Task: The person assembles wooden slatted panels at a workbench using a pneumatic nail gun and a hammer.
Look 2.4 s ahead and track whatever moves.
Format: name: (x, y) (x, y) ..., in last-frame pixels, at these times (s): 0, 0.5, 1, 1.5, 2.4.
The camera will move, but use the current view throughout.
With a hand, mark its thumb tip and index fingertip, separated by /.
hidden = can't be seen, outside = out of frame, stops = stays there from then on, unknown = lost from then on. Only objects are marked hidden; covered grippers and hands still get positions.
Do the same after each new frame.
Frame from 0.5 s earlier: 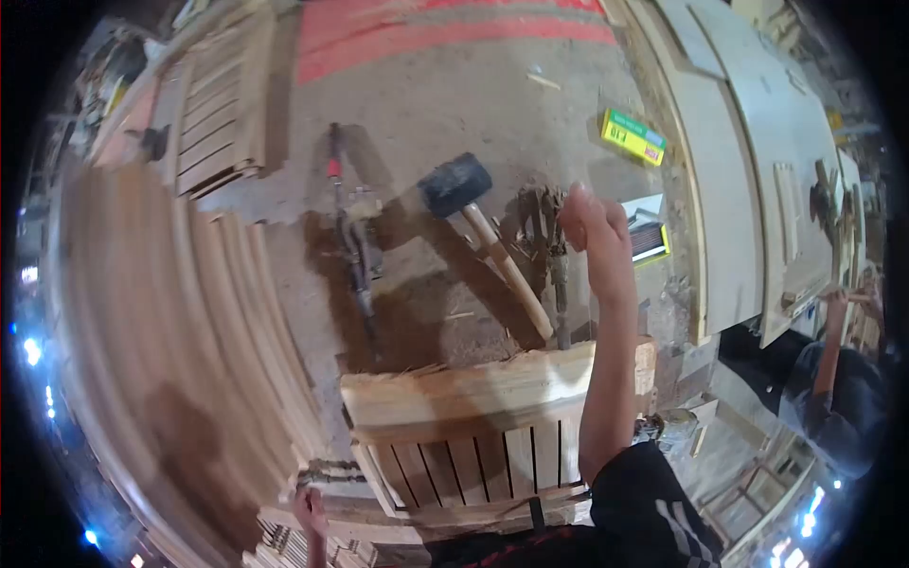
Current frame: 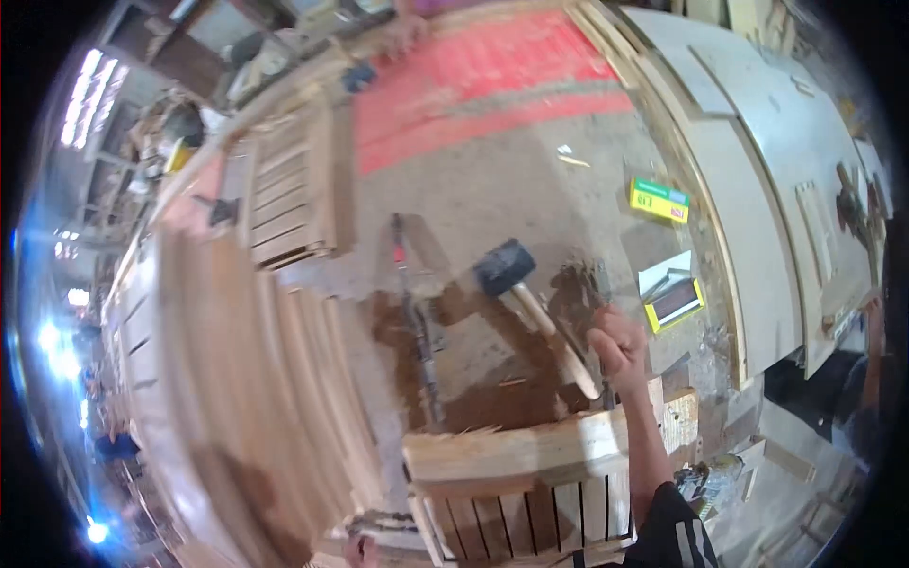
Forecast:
metal toggle clamp with red-banded handle: (416, 318) (416, 318) (416, 318) (420, 318) (412, 381)
right hand: (589, 334)/(603, 346) (584, 285)/(591, 302) (600, 332)/(605, 344) (386, 208)/(394, 225) (569, 471)/(589, 453)

